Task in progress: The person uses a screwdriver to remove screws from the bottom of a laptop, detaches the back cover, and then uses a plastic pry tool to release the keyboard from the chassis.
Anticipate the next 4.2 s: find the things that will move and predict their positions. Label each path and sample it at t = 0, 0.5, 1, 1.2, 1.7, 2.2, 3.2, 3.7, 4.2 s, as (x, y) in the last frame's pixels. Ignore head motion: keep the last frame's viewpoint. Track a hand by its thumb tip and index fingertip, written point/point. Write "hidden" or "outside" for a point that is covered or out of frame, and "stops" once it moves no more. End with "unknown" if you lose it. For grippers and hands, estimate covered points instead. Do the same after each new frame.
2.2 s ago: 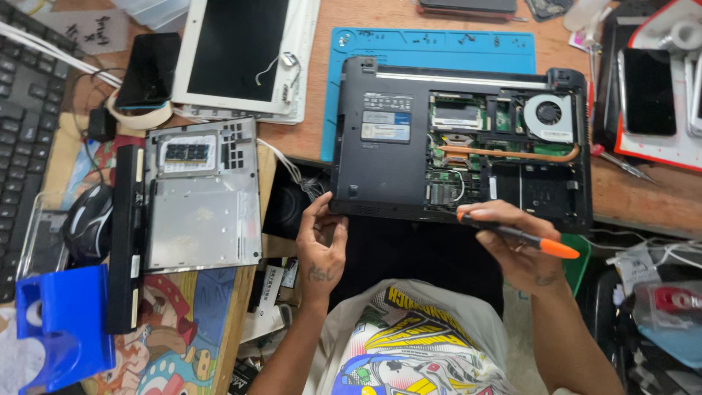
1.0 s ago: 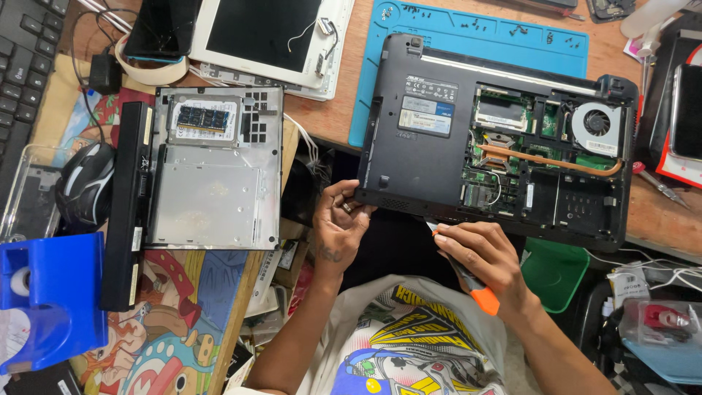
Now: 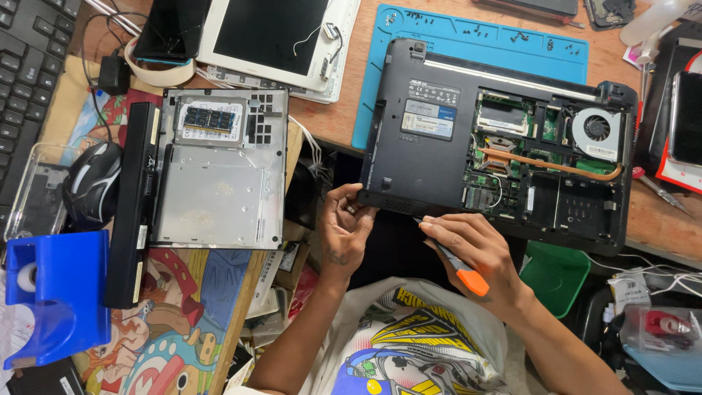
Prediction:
black laptop with exposed internals: (497, 144) (496, 144) (490, 145) (491, 144) (495, 141) (490, 141) (499, 143) (520, 156) (528, 154)
orange and black pry knife: (453, 260) (428, 268) (421, 240) (412, 262) (442, 270) (431, 270) (684, 255) outside (682, 217)
right hand: (430, 248)/(424, 223) (411, 252)/(403, 229) (398, 236)/(390, 212) (393, 250)/(385, 228) (421, 255)/(418, 236) (411, 254)/(406, 235) (633, 228)/(653, 221) outside (688, 241)/(700, 226)

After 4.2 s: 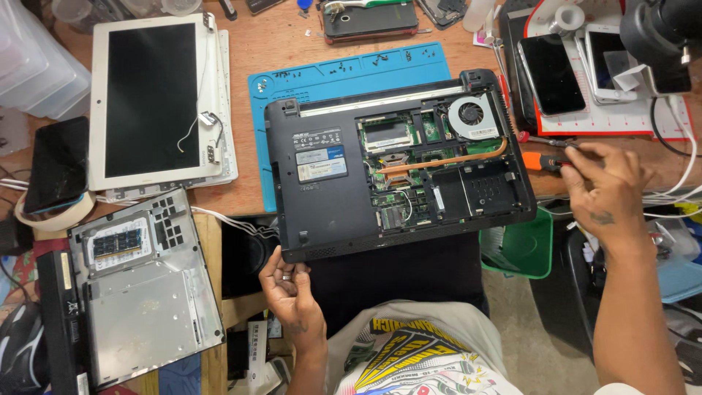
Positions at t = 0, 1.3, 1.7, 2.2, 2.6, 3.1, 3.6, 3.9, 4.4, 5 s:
black laptop with exposed internals: (399, 167) (390, 170) (375, 175) (370, 167) (372, 166) (375, 165) (383, 167) stops
orange and black pry knife: (554, 162) (538, 166) stops
silver screwdriver with red cap: (545, 140) (562, 132) (411, 166) (273, 168) (266, 164) (264, 174) (263, 175) (260, 177) (255, 177) (247, 170)
left hand: (301, 269)/(281, 248) (275, 274)/(258, 257) (263, 226)/(249, 194) (268, 219)/(243, 195) (270, 215)/(246, 196) (271, 217)/(249, 197) (279, 213)/(254, 197) (278, 214)/(254, 195) (279, 214)/(254, 196) (259, 216)/(249, 188)
right hand: (572, 178)/(573, 162) (567, 141)/(560, 136) (399, 183)/(411, 145) (258, 183)/(238, 154) (250, 179)/(231, 150) (237, 183)/(230, 157) (234, 188)/(239, 160) (237, 189)/(235, 168) (246, 190)/(217, 164) (244, 186)/(212, 158)

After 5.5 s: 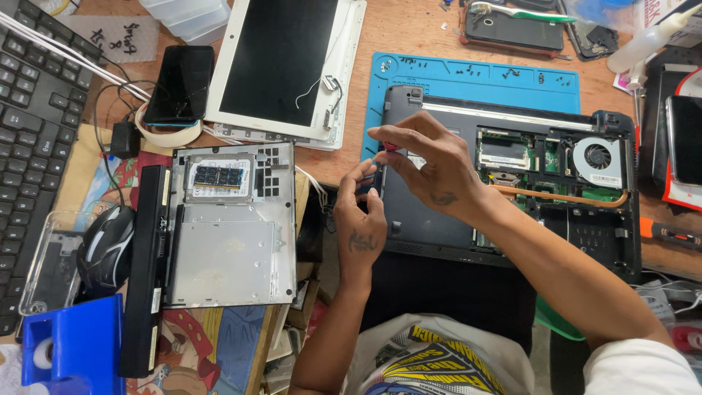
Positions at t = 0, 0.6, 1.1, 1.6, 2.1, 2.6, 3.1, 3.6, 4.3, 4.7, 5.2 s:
silver screwdriver with red cap: (388, 148) (385, 145) (388, 142) (399, 138) (420, 124) (671, 109) outside outside outside (662, 176) (637, 194)
tiny black screw: hidden hidden hidden hidden (387, 168) (507, 112) hidden hidden hidden hidden hidden
left hand: (371, 194)/(368, 161) (371, 193)/(369, 161) (372, 192)/(368, 161) (375, 185)/(371, 160) (388, 172)/(384, 171) (503, 141)/(502, 124) (554, 70)/(556, 68) (545, 73)/(549, 75) (544, 33)/(554, 22) (445, 123)/(441, 103) (385, 232)/(372, 213)
right hand: (378, 160)/(369, 128) (381, 163)/(374, 125) (381, 160)/(376, 118) (396, 145)/(397, 102) (415, 127)/(426, 80) (668, 118)/outside outside outside outside (670, 190)/(678, 167) (649, 207)/(649, 199)

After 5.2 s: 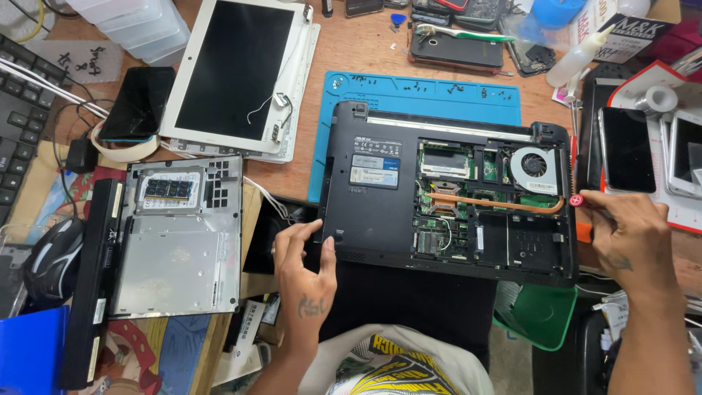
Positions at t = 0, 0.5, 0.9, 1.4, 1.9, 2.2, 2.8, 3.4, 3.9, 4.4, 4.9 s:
left hand: (330, 241)/(319, 223) (345, 258)/(321, 234) (343, 258)/(321, 237) (345, 262)/(324, 239) (329, 260)/(320, 243) (327, 261)/(322, 242) (328, 262)/(319, 237) (330, 262)/(321, 237) (329, 258)/(324, 237) (318, 254)/(325, 243) (321, 260)/(324, 242)
right hand: (588, 212)/(587, 204) (596, 214)/(594, 207) (592, 218)/(595, 209) (379, 279)/(373, 251) (336, 273)/(320, 240) (335, 270)/(317, 239) (332, 267)/(312, 245) (328, 268)/(305, 242) (323, 264)/(305, 244) (331, 268)/(308, 245) (329, 268)/(308, 245)

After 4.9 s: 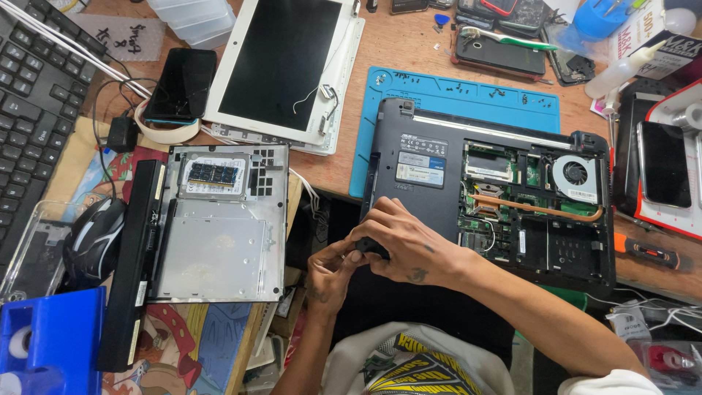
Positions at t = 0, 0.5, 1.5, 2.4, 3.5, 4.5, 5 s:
black laptop with exposed internals: (488, 194) (490, 195) (477, 189) (499, 195) (506, 198) stops
right hand: (372, 261)/(354, 237) (372, 259)/(360, 240) (411, 256)/(406, 225) (408, 270)/(399, 252) (445, 287)/(419, 265) (515, 297)/(487, 268) (513, 291)/(484, 268)

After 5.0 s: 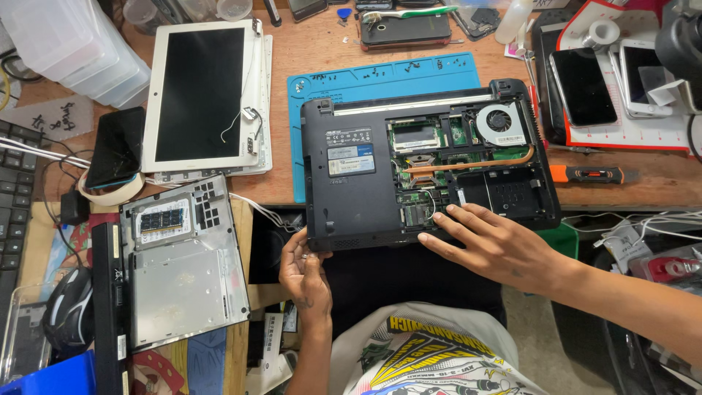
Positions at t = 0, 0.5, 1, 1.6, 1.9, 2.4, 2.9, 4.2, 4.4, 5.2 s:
black laptop with exposed internals: (428, 166) (429, 165) (427, 166) (425, 165) (424, 162) (423, 159) (418, 156) (408, 163) stops
left hand: (315, 251)/(310, 229) (314, 252)/(310, 229) (315, 252)/(310, 230) (315, 252)/(308, 228) (315, 248)/(309, 227) (315, 249)/(309, 225) (309, 248)/(321, 235) (414, 187)/(418, 176) (415, 187)/(419, 176) (422, 185)/(424, 175)
right hand: (458, 247)/(421, 235) (451, 247)/(419, 235) (460, 248)/(422, 238) (478, 235)/(443, 222) (490, 237)/(464, 214) (505, 236)/(485, 222) (542, 217)/(554, 184) (602, 143)/(605, 137) (568, 150)/(567, 134) (550, 162)/(546, 152)

